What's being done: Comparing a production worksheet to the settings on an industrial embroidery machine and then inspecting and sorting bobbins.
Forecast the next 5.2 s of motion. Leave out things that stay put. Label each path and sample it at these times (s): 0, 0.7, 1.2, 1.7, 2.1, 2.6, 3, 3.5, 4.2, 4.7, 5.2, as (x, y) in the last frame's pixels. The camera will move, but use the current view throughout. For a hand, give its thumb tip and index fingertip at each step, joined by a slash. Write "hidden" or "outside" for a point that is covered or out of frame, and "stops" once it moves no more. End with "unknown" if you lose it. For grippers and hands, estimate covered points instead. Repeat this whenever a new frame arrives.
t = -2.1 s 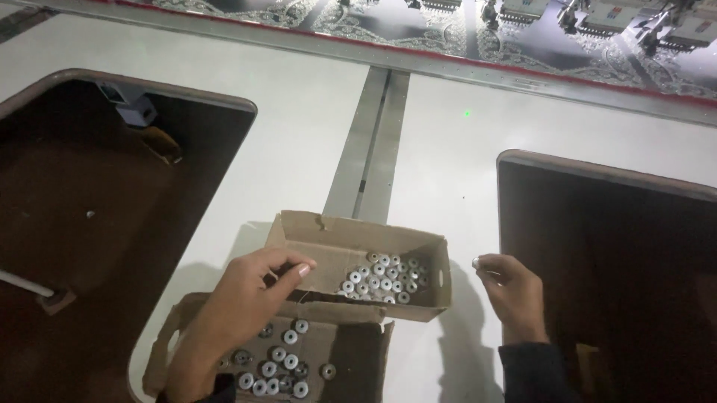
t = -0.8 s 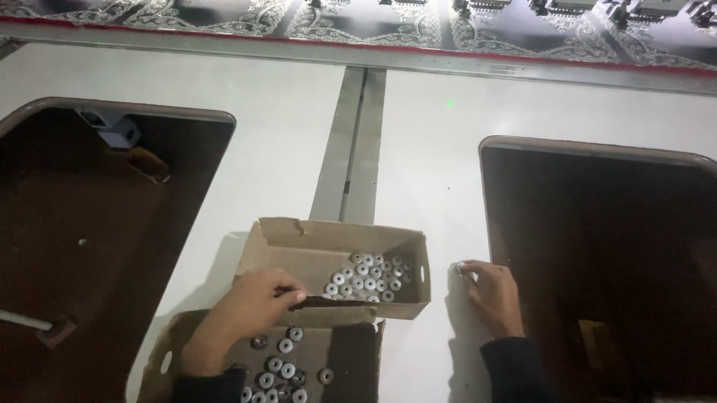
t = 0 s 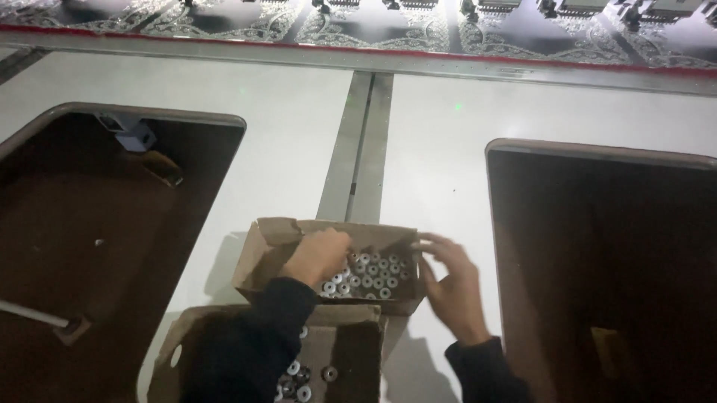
metal bobbin case: hidden hidden hidden hidden hidden hidden (314, 318) (346, 290) (367, 275) (395, 267) (408, 268)
left hand: (343, 261)/(347, 258) (333, 258)/(335, 260) (339, 256)/(342, 257) (292, 334)/(293, 338) (297, 339)/(303, 344) (309, 313)/(314, 334) (293, 305)/(324, 309) (266, 344)/(286, 340) (338, 375)/(331, 362) (352, 251)/(344, 256) (356, 249)/(351, 256)
right hand: (418, 261)/(414, 249) (358, 277)/(354, 271) (326, 359)/(326, 362) (338, 361)/(335, 354) (347, 353)/(336, 349) (319, 330)/(309, 310) (327, 328)/(302, 310) (342, 307)/(338, 286) (366, 283)/(360, 268) (393, 272)/(389, 261) (409, 276)/(402, 265)

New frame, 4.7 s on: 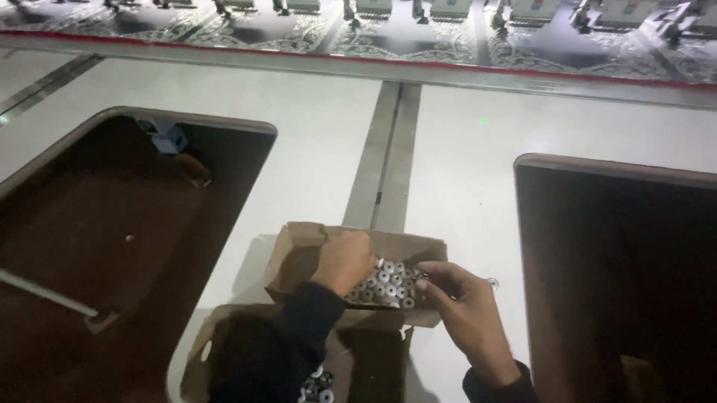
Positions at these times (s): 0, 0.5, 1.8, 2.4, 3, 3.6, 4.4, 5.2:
metal bobbin case: (421, 276) (434, 278) (407, 268) (411, 268) (418, 265) (429, 264) (467, 267) (494, 307)
left hand: (377, 258)/(368, 262) (380, 257)/(374, 263) (386, 273)/(397, 284) (336, 257)/(333, 265) (376, 280)/(391, 273) (365, 256)/(371, 279) (337, 248)/(341, 238) (355, 252)/(356, 248)
right hand: (419, 281)/(415, 270) (435, 285)/(428, 275) (409, 284)/(402, 255) (411, 277)/(403, 259) (422, 272)/(415, 255) (432, 273)/(425, 254) (470, 276)/(465, 266) (494, 316)/(492, 312)

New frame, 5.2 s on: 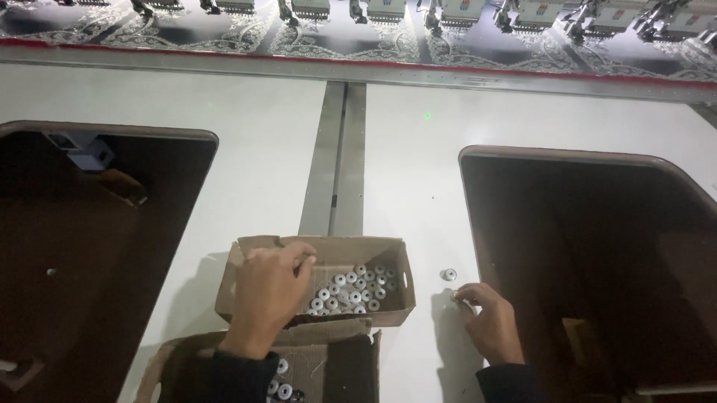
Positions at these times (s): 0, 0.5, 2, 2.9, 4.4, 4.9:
metal bobbin case: hidden hidden hidden (336, 351) (335, 294) (333, 294)
left hand: (316, 260)/(318, 256) (300, 282)/(303, 280) (260, 379)/(266, 380) (327, 284)/(320, 286) (307, 288)/(311, 317) (312, 282)/(327, 298)
right hand: (457, 304)/(454, 300) (458, 286)/(450, 279) (308, 399)/(311, 398) (335, 365)/(325, 363) (342, 300)/(339, 288) (340, 303)/(336, 291)

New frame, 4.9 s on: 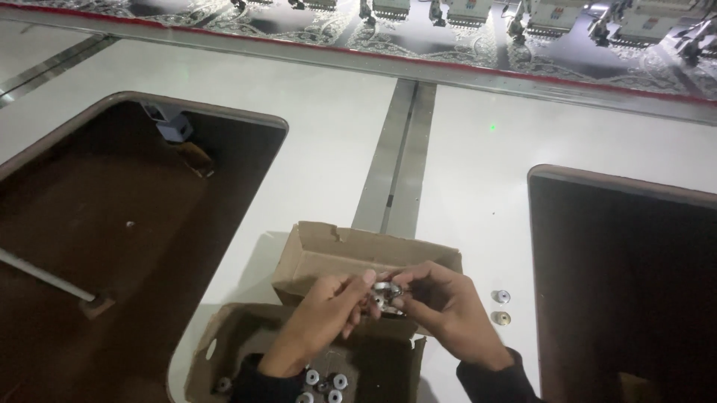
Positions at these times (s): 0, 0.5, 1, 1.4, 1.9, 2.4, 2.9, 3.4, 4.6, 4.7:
metal bobbin case: (389, 292) (391, 286) (399, 282) (405, 277) (417, 280) (470, 269) (520, 275) (508, 280) stops
metal bobbin case: hidden hidden hidden hidden hidden hidden hidden hidden (366, 310) (347, 320)
left hand: (370, 276)/(380, 294) (376, 278)/(385, 278) (372, 286)/(389, 271) (377, 297)/(384, 298) (350, 289)/(361, 302) (303, 286)/(306, 276) (334, 287)/(332, 269) (331, 297)/(333, 285) (355, 343)/(354, 340) (339, 321)/(341, 322)
right hand: (395, 302)/(393, 289) (393, 299)/(391, 284) (401, 290)/(389, 268) (407, 285)/(397, 270) (421, 286)/(412, 271) (470, 281)/(465, 262) (520, 283)/(519, 277) (509, 290)/(506, 287) (367, 311)/(352, 304) (357, 324)/(347, 315)

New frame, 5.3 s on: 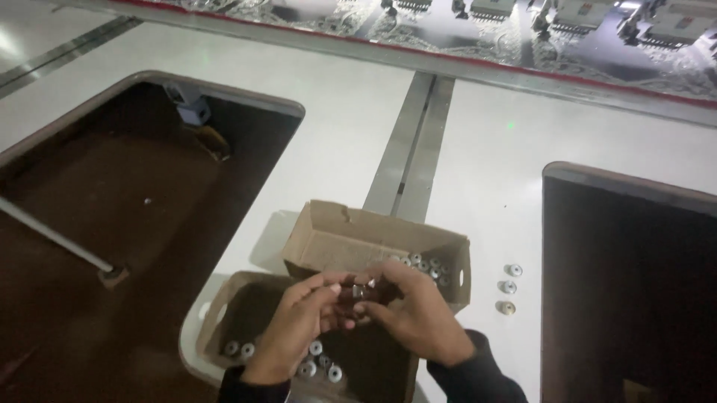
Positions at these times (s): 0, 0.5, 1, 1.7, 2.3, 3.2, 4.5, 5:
metal bobbin case: (360, 292) (356, 319) (361, 310) (379, 299) (445, 268) (403, 265) (427, 255) (423, 260)
small metal bobbin: hidden (348, 324) (289, 311) (286, 302) stops
left hand: (338, 287)/(357, 279) (338, 308)/(359, 305) (296, 319)/(302, 306) (290, 300)/(290, 289) (382, 244)/(379, 251) (393, 276)/(408, 224) (412, 263)/(420, 236) (408, 255)/(409, 269)
right hand: (361, 307)/(357, 286) (369, 322)/(352, 312) (359, 314)/(359, 300) (375, 303)/(371, 289) (436, 271)/(430, 258) (400, 269)/(399, 257) (427, 255)/(422, 249) (420, 273)/(418, 260)

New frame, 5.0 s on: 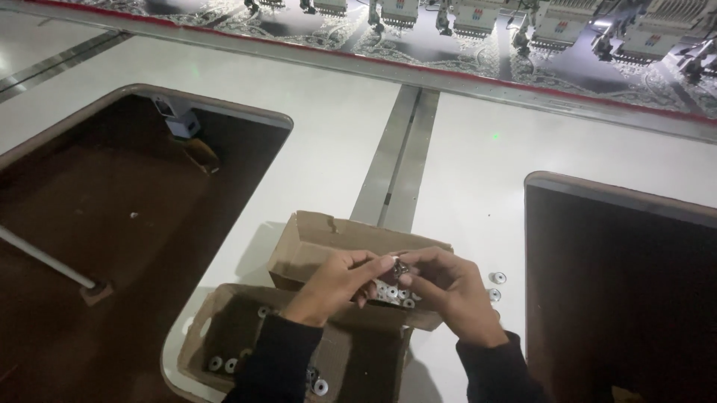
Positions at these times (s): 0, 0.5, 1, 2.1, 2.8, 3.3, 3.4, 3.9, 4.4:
metal bobbin case: (400, 268) (403, 264) (411, 261) (475, 265) (475, 293) (475, 294) (469, 287) stops
left hand: (390, 263)/(392, 278) (382, 271)/(398, 279) (362, 250)/(368, 238) (338, 244)/(339, 225) (331, 235)/(329, 227) (331, 240)/(328, 229) (330, 241)/(329, 233) (337, 271)/(344, 263) (306, 322)/(302, 328)
right hand: (402, 281)/(400, 268) (408, 275)/(402, 264) (413, 270)/(410, 258) (473, 271)/(471, 259) (477, 294)/(472, 292) (481, 299)/(467, 288) (489, 304)/(468, 285) (456, 274)/(446, 257) (334, 313)/(327, 300)

